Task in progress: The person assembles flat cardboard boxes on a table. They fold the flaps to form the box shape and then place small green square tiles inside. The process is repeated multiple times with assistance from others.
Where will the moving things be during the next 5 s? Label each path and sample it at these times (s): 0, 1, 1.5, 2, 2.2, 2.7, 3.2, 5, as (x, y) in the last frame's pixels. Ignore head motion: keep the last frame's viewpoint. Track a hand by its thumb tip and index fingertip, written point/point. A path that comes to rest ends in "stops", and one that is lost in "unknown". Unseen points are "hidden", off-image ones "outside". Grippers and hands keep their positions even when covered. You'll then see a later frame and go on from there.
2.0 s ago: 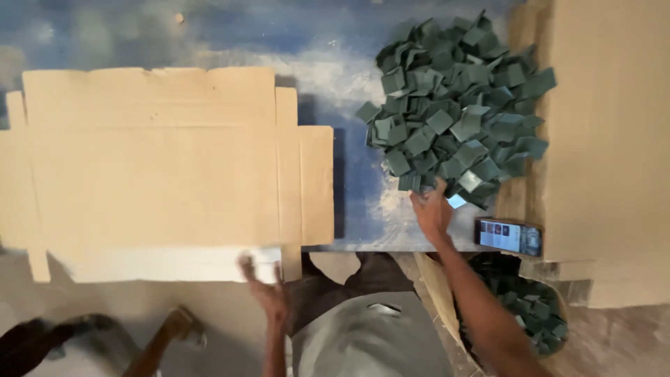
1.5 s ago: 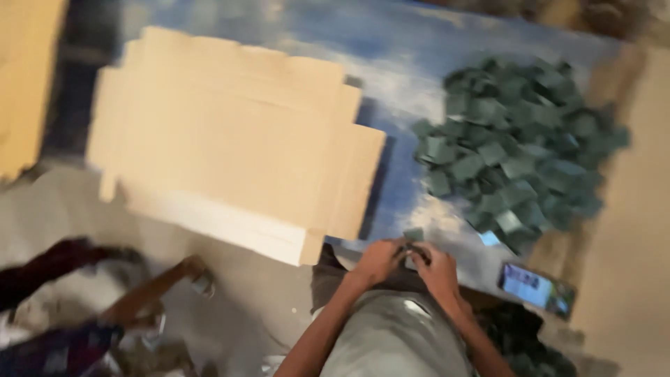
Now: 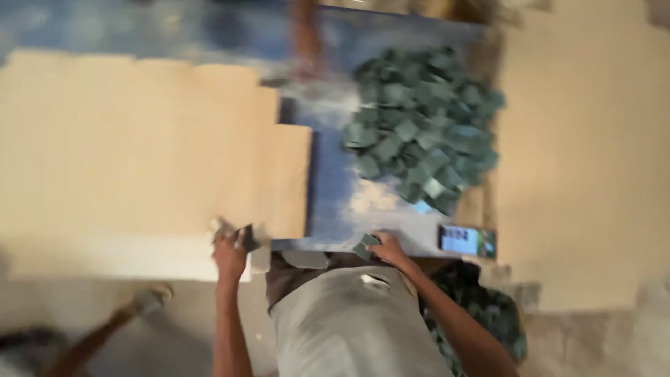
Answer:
flat cardboard box blank: (136, 162) (136, 162) (136, 162) (136, 162) (136, 162) (136, 162) (136, 162) (30, 215)
green plastic corner piece: (247, 238) (307, 275) (306, 282) (291, 284) (287, 299) (262, 315) (143, 292) outside
green plastic corner piece: (365, 246) (381, 234) (376, 239) (367, 232) (333, 235) (253, 234) hidden (284, 232)
left hand: (242, 234)/(236, 230) (303, 262)/(302, 260) (302, 269)/(299, 271) (287, 274)/(286, 273) (281, 292)/(279, 288) (263, 311)/(258, 299) (131, 291)/(133, 293) outside
right hand: (367, 247)/(369, 238) (377, 240)/(384, 240) (374, 241)/(379, 243) (366, 234)/(372, 240) (332, 228)/(340, 234) (253, 234)/(255, 239) (271, 221)/(272, 218) (285, 223)/(293, 220)

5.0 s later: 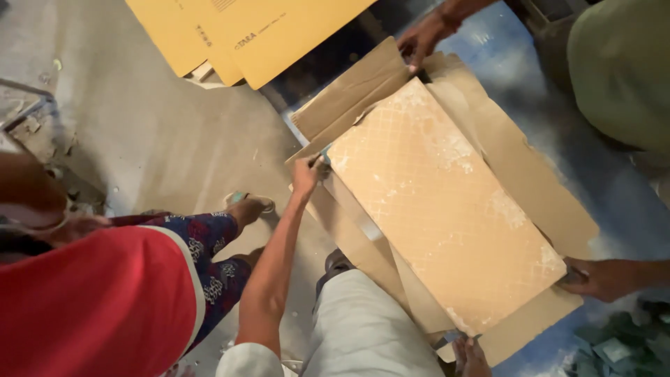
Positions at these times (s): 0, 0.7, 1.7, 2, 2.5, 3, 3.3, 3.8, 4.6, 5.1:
flat cardboard box blank: (445, 204) (445, 213) (438, 203) (432, 207) (436, 208) (427, 219) (427, 213) (473, 233) (579, 179) (579, 179)
left hand: (321, 157)/(326, 158) (325, 160)/(321, 151) (341, 149)/(346, 138) (343, 151)/(343, 138) (334, 158)/(321, 157) (334, 163)/(313, 155) (321, 128)/(320, 146) (429, 285)/(452, 288) (476, 356)/(485, 338) (499, 365)/(500, 350)
right hand: (473, 337)/(469, 335) (465, 362)/(474, 356) (443, 327)/(469, 326) (445, 322)/(463, 318) (450, 334)/(440, 331) (449, 332)/(436, 341) (450, 336)/(445, 330) outside/(475, 372) outside outside

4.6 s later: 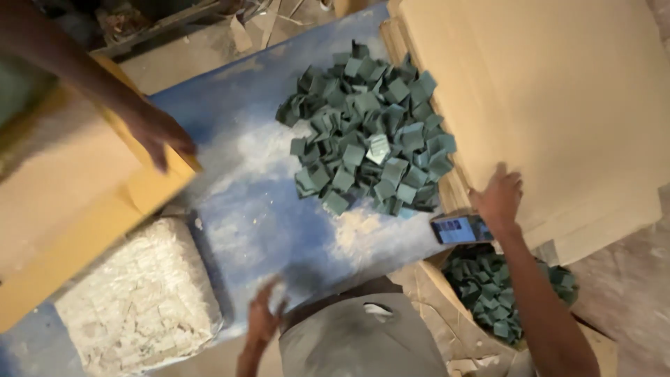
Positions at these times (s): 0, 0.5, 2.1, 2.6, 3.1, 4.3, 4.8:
flat cardboard box blank: (534, 115) (561, 140) (102, 323) (145, 299) (157, 309) (162, 252) (162, 252)
green plastic corner piece: hidden hidden hidden hidden hidden (345, 232) (390, 267)
left hand: (285, 299)/(273, 281) (283, 293)/(279, 279) (166, 356)/outside (174, 340)/(174, 375) (165, 349)/outside outside/(280, 371) (356, 335)/(344, 320)
right hand: (472, 191)/(504, 167) (513, 210)/(517, 207) (217, 291)/(195, 291) unknown

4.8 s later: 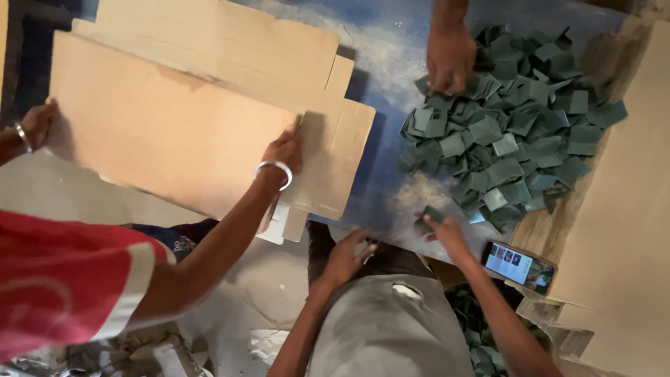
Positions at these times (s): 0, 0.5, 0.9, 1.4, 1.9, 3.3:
green plastic corner piece: (430, 217) (370, 238) (362, 249) (318, 241) (167, 222) (45, 167)
green plastic corner piece: hidden hidden hidden (434, 151) (299, 182) (291, 197)
left hand: (375, 247)/(370, 231) (363, 232)/(358, 221) (356, 245)/(355, 237) (312, 241)/(311, 233) (163, 221)/(167, 220) (41, 160)/(60, 172)
right hand: (426, 216)/(418, 216) (409, 226)/(408, 211) (457, 147)/(475, 141) (437, 154)/(432, 159) (299, 182)/(306, 184) (295, 188)/(302, 188)

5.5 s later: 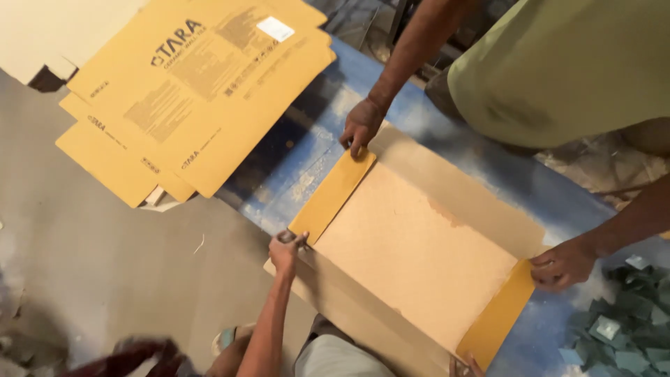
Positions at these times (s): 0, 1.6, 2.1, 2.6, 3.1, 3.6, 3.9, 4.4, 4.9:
flat cardboard box blank: (408, 246) (415, 249) (447, 263) (443, 254) (418, 240) (418, 237) (519, 188) (519, 188) hidden
left hand: (306, 233)/(291, 230) (285, 221)/(293, 218) (400, 321)/(413, 299) (394, 326)/(413, 301) (403, 314)/(408, 290) (399, 304)/(401, 277) (504, 327)/(509, 299) (472, 367)/(470, 349) (521, 358)/(519, 340)

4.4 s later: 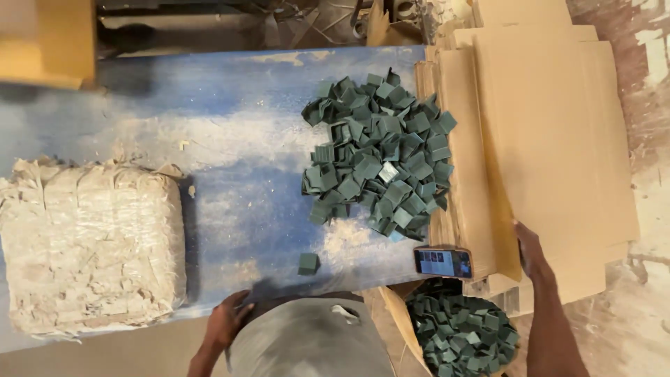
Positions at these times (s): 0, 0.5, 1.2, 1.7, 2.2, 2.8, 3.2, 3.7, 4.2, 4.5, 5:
flat cardboard box blank: (555, 157) (527, 146) (97, 249) (118, 287) (121, 273) (94, 270) (135, 230) stops
green plastic corner piece: (308, 264) (308, 264) (308, 264) (308, 264) (308, 264) (308, 264) (319, 264) (340, 300) (342, 303) (300, 327) (249, 375)
left hand: (252, 304)/(247, 289) (234, 285)/(230, 269) outside outside (174, 322)/(147, 349) (157, 319)/(145, 346) (227, 344)/(190, 344) (351, 309)/(337, 285) (332, 303)/(335, 289) (293, 328)/(291, 315) (252, 370)/(247, 356)
right hand: (514, 223)/(502, 224) (542, 219)/(545, 218) outside/(148, 371) (207, 339)/(185, 317) (200, 324)/(179, 293) (333, 275)/(340, 269) (331, 267)/(331, 272) (348, 289)/(354, 298) (365, 265)/(367, 267) (413, 200)/(410, 207) (370, 246)/(369, 249)

